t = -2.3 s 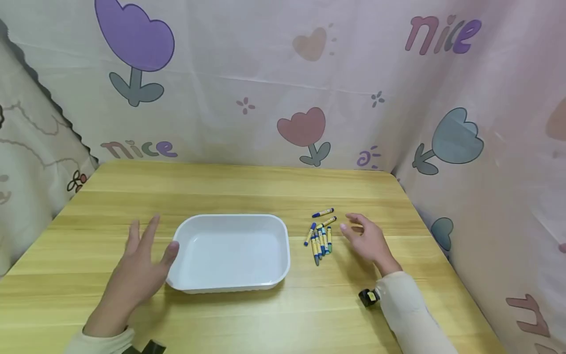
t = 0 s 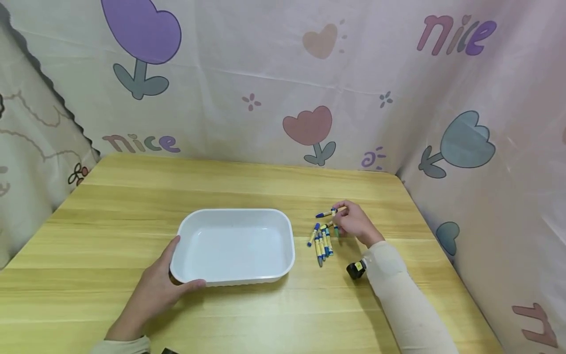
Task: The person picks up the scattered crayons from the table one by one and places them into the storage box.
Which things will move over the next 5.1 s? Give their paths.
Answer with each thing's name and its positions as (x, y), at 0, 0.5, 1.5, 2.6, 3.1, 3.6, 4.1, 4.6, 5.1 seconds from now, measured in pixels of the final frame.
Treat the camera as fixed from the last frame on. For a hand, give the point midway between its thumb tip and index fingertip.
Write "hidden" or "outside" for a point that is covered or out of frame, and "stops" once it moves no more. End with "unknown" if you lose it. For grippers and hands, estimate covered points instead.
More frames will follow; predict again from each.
green crayon: (335, 222) (331, 219) (309, 213) (289, 214) (279, 218) (266, 219) (262, 224) (260, 229) (256, 243)
right hand: (328, 215) (324, 211) (299, 204) (277, 207) (265, 211) (253, 212) (246, 219) (245, 226) (245, 225)

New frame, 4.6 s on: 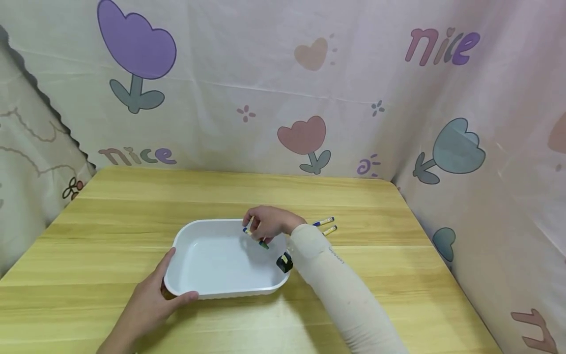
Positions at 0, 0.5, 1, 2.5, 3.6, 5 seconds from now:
green crayon: (256, 238) (253, 253) stops
yellow crayon: (328, 231) (328, 231) hidden (325, 233) (313, 220) (278, 219)
right hand: (241, 236) (240, 235) (255, 220) (322, 233) (303, 216) (265, 215)

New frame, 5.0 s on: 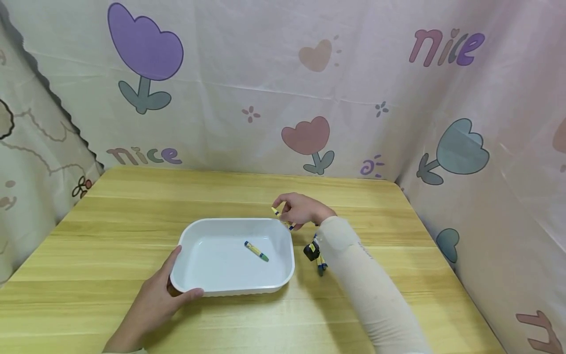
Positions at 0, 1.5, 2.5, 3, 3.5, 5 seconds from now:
yellow crayon: (282, 218) (252, 232) (251, 247) (249, 250) (238, 268) (238, 268)
right hand: (269, 214) (238, 232) (238, 248) (236, 251) (236, 249) (298, 215)

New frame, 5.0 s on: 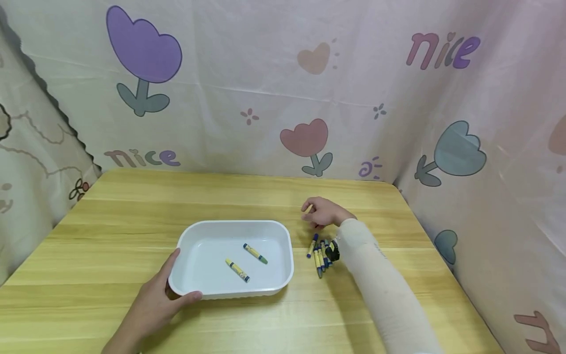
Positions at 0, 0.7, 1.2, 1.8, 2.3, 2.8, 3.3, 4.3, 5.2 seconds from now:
dark blue crayon: (326, 224) (326, 224) (323, 222) (309, 220) (300, 221) (292, 219) (284, 219) (263, 229) (251, 242)
right hand: (297, 217) (319, 224) (315, 221) (298, 215) (288, 215) (280, 214) (269, 214) (248, 225) (234, 241)

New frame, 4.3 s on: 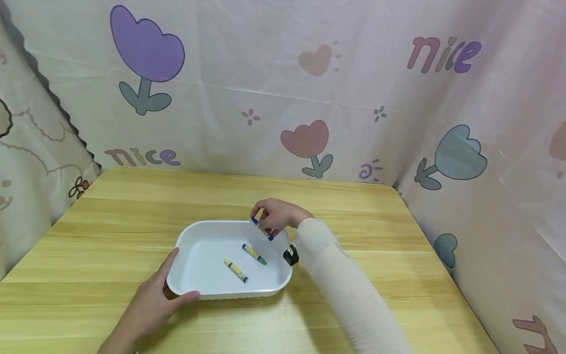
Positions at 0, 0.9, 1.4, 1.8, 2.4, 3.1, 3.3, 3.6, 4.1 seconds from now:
dark blue crayon: (263, 229) (251, 242) (248, 249) (238, 266) stops
right hand: (247, 225) (233, 241) (232, 249) (232, 248) (238, 231) (283, 219) (298, 223) (311, 235) (318, 248)

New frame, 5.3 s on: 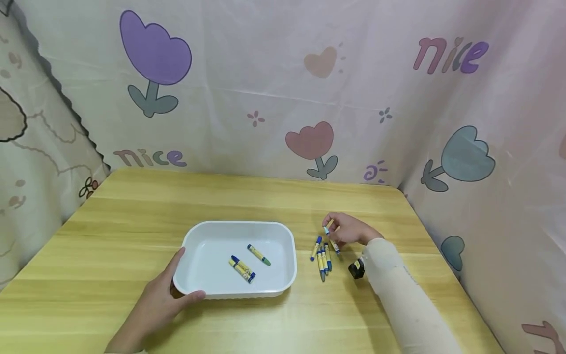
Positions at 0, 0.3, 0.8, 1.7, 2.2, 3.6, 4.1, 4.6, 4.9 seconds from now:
light blue crayon: (333, 240) (327, 234) (318, 230) (297, 227) (285, 227) (270, 234) (263, 244) (259, 250) (259, 250)
right hand: (321, 235) (316, 228) (307, 223) (284, 220) (270, 222) (253, 229) (247, 242) (247, 238) (252, 229)

